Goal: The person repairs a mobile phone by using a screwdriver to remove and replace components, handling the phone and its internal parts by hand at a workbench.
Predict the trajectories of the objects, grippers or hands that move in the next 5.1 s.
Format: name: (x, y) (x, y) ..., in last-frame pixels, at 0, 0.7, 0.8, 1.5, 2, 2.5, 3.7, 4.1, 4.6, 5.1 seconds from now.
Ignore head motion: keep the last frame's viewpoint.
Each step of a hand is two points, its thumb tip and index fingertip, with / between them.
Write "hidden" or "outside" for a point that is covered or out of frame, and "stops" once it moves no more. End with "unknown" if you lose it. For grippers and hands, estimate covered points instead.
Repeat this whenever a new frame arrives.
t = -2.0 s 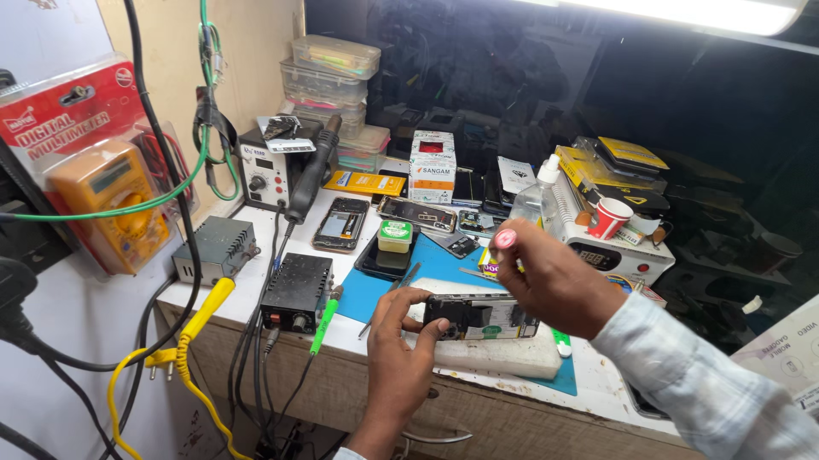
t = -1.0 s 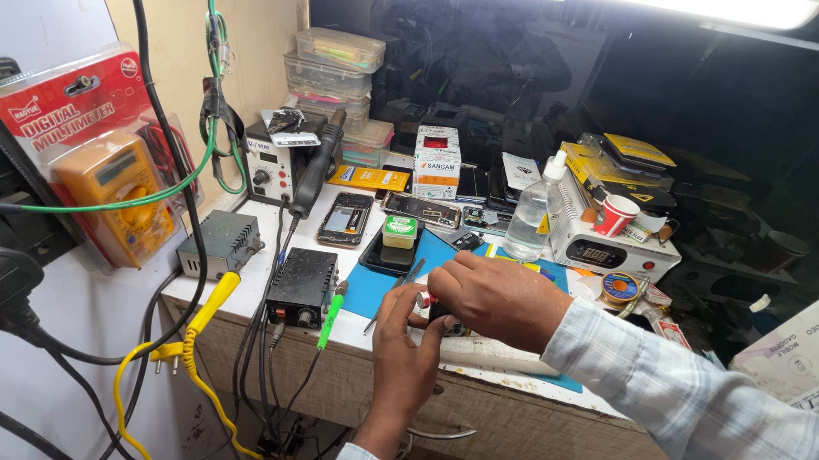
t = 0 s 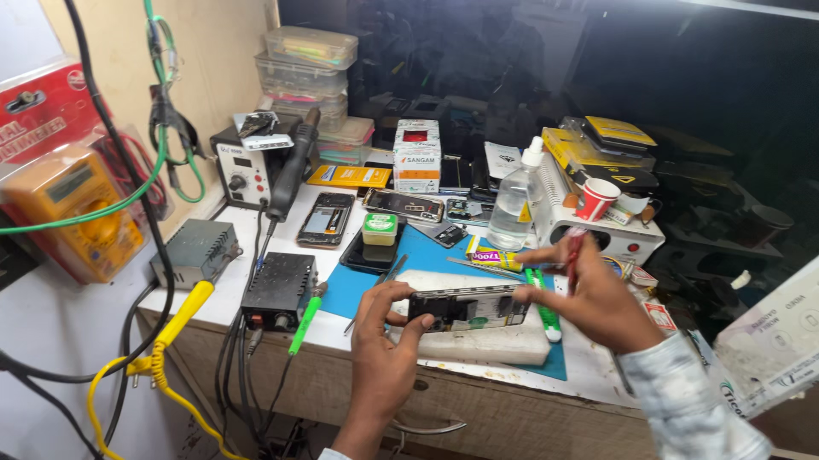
red precision screwdriver: (572, 262) (568, 298) (559, 303) (558, 304) (560, 307) (577, 284) (417, 189) (419, 180) (416, 191) (426, 179)
left hand: (431, 321)/(415, 289) (432, 297)/(418, 278) (435, 290)/(417, 276) (408, 302)/(406, 295) (418, 315)/(422, 295) (417, 315)/(424, 296) (447, 358)/(420, 299) (409, 325)/(430, 304) (430, 330)/(429, 301) (446, 356)/(421, 300)
right hand: (519, 291)/(564, 266) (532, 300)/(562, 290) (523, 302)/(550, 293) (521, 301)/(547, 294) (525, 300)/(547, 299) (538, 292)/(556, 284) (414, 207)/(415, 202) (410, 200)/(418, 196) (408, 209)/(417, 204) (414, 188)/(424, 182)

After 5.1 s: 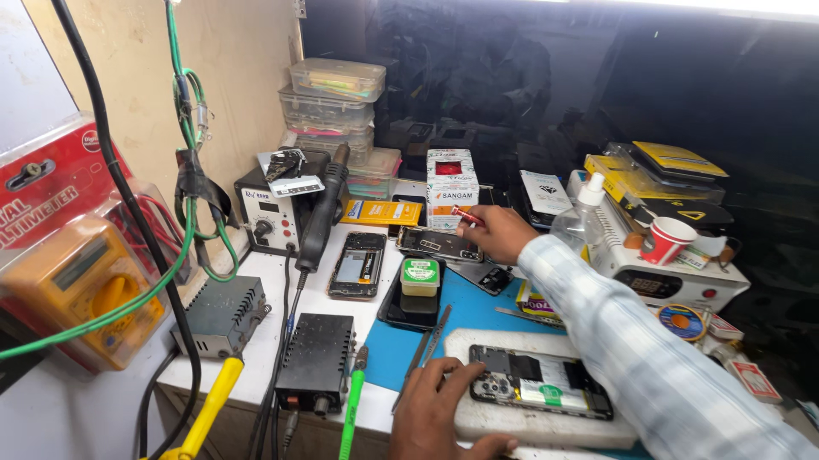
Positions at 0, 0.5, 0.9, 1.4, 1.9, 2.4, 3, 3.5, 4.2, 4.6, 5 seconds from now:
opened smartphone with green battery sticker: (539, 382) (525, 397) (524, 399) (521, 400) (533, 395) (514, 393) (527, 396) (520, 399) (596, 416) (598, 413) (595, 410)
red precision screwdriver: (470, 218) (522, 359) (513, 366) (509, 370) (522, 311) (541, 333) (505, 341) (506, 344) (510, 358) (513, 356) (508, 349)
left hand: (513, 443)/(476, 368) (486, 401)/(485, 373) (488, 403)/(484, 375) (489, 403)/(482, 370) (490, 402)/(484, 367) (486, 402)/(481, 365) (485, 402)/(479, 368) (486, 400)/(479, 374) stops
right hand: (458, 229)/(467, 221) (509, 378)/(515, 370) (505, 383)/(504, 371) (502, 384)/(495, 369) (520, 342)/(501, 326) (520, 345)/(559, 302) (502, 357)/(517, 311) (491, 363)/(513, 304) (489, 374)/(521, 319) (496, 371)/(528, 321) (493, 366)/(524, 314)

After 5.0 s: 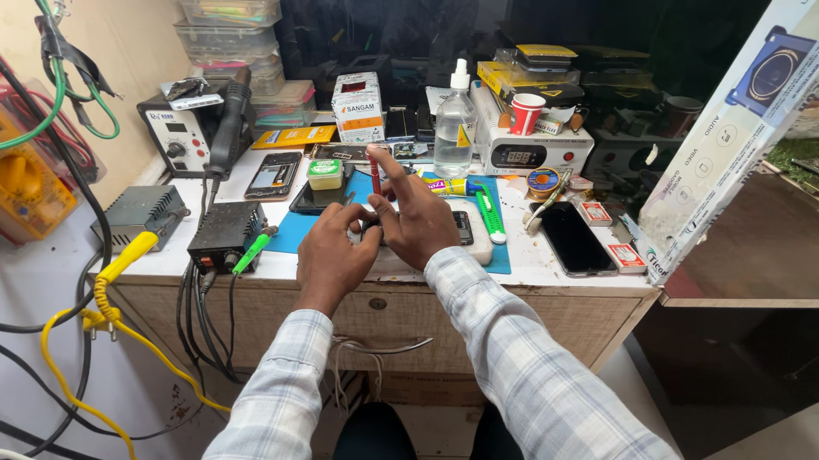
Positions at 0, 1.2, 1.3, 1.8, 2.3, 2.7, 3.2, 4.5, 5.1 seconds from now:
opened smartphone with green battery sticker: (461, 227) (415, 237) (414, 239) (411, 231) (400, 216) (388, 213) (426, 225) stops
red precision screwdriver: (376, 180) (378, 98) (371, 118) (365, 122) (350, 86) (429, 111) (547, 178) (499, 198) (497, 158)
black phone housing with gold rim: (346, 152) (346, 152) (346, 152) (349, 154) (333, 117) (397, 143) (520, 204) (529, 216) (529, 216)
left hand: (374, 230)/(369, 225) (372, 242)/(368, 232) (375, 242)/(371, 232) (378, 240)/(373, 227) (362, 222)/(357, 213) (351, 216)/(344, 209) (384, 230)/(381, 221) (379, 233)/(375, 225) (366, 221)/(377, 219)
right hand: (372, 201)/(378, 145) (373, 125)/(391, 112) (367, 157)/(380, 123) (371, 171)/(376, 139) (353, 142)/(364, 99) (426, 175)/(444, 126) (534, 239)/(563, 182) (493, 208)/(494, 197) (495, 171)/(503, 177)

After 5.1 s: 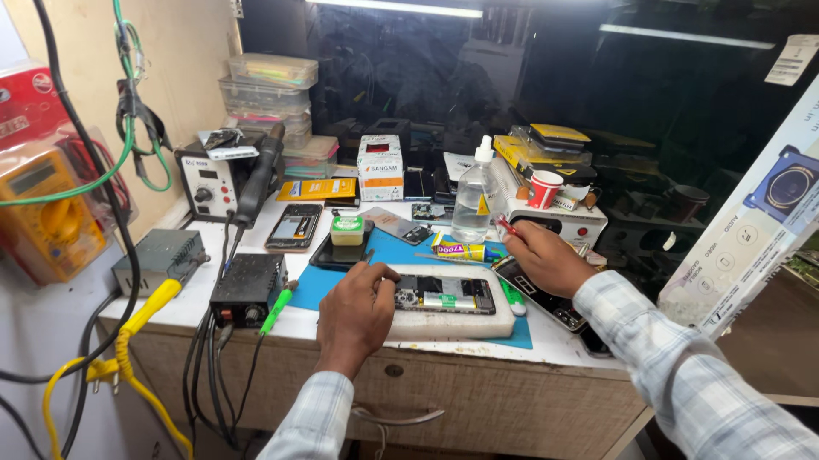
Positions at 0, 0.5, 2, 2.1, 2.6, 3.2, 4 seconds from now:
opened smartphone with green battery sticker: (440, 294) (418, 293) (427, 295) (427, 296) (438, 299) (434, 294) (424, 293)
red precision screwdriver: (509, 230) (418, 234) (440, 254) (439, 262) (426, 259) (456, 222) (441, 248)
left hand: (384, 282)/(394, 281) (382, 283)/(391, 281) (407, 299)/(385, 272) stops
right hand: (507, 242)/(514, 248) (415, 246)/(418, 251) (417, 270)/(423, 265) (424, 285)/(427, 276) (423, 297)/(423, 286) (446, 224)/(448, 212) (428, 252)/(457, 218)

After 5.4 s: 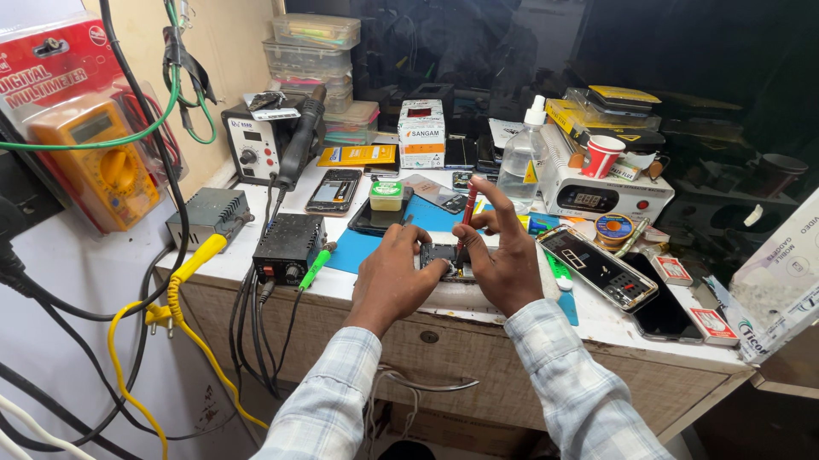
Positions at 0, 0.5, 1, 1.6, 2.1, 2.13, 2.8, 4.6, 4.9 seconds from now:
red precision screwdriver: (467, 217) (461, 219) (467, 218) (471, 218) (470, 221) (471, 221) (472, 219) (485, 213) (485, 212)
left hand: (442, 265)/(423, 245) (442, 265)/(423, 245) (445, 266)/(425, 245) (444, 265)/(424, 245) (443, 266)/(423, 243) (443, 266)/(424, 244) (443, 265)/(422, 245) (444, 259)/(443, 253) (444, 258)/(441, 253)
right hand: (452, 231)/(479, 180) (458, 227)/(472, 179) (456, 231)/(475, 181) (463, 229)/(485, 183) (462, 229)/(486, 182) (462, 229)/(486, 182) (468, 228)/(491, 180) (475, 221)/(513, 186) (472, 222)/(512, 185)

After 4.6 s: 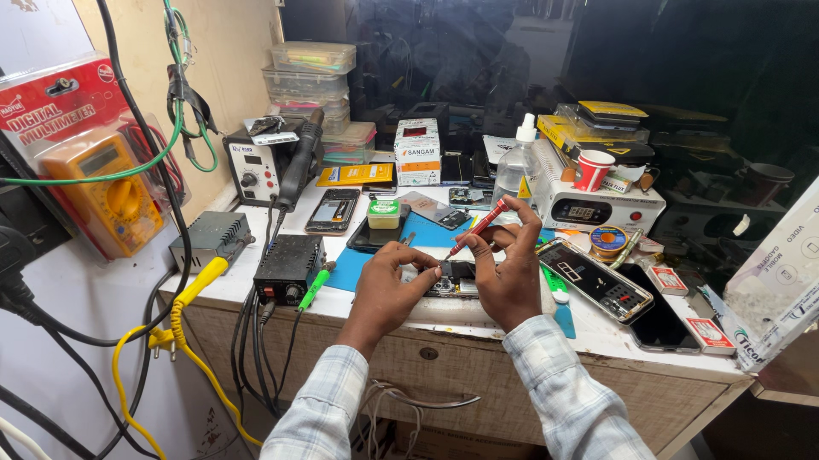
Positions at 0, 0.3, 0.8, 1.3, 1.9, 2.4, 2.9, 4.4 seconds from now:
opened smartphone with green battery sticker: (458, 280) (459, 280) (458, 280) (458, 281) (456, 280) (453, 281) (453, 282) (478, 280)
red precision screwdriver: (477, 229) (477, 228) (474, 229) (474, 230) (471, 231) (462, 232) (460, 234) (616, 271)
right hand: (468, 237)/(504, 202) (465, 238)/(503, 201) (465, 239)/(500, 202) (465, 240)/(501, 205) (458, 240)/(489, 197) (451, 247)/(475, 201) (449, 250)/(467, 199) (607, 283)/(610, 273)

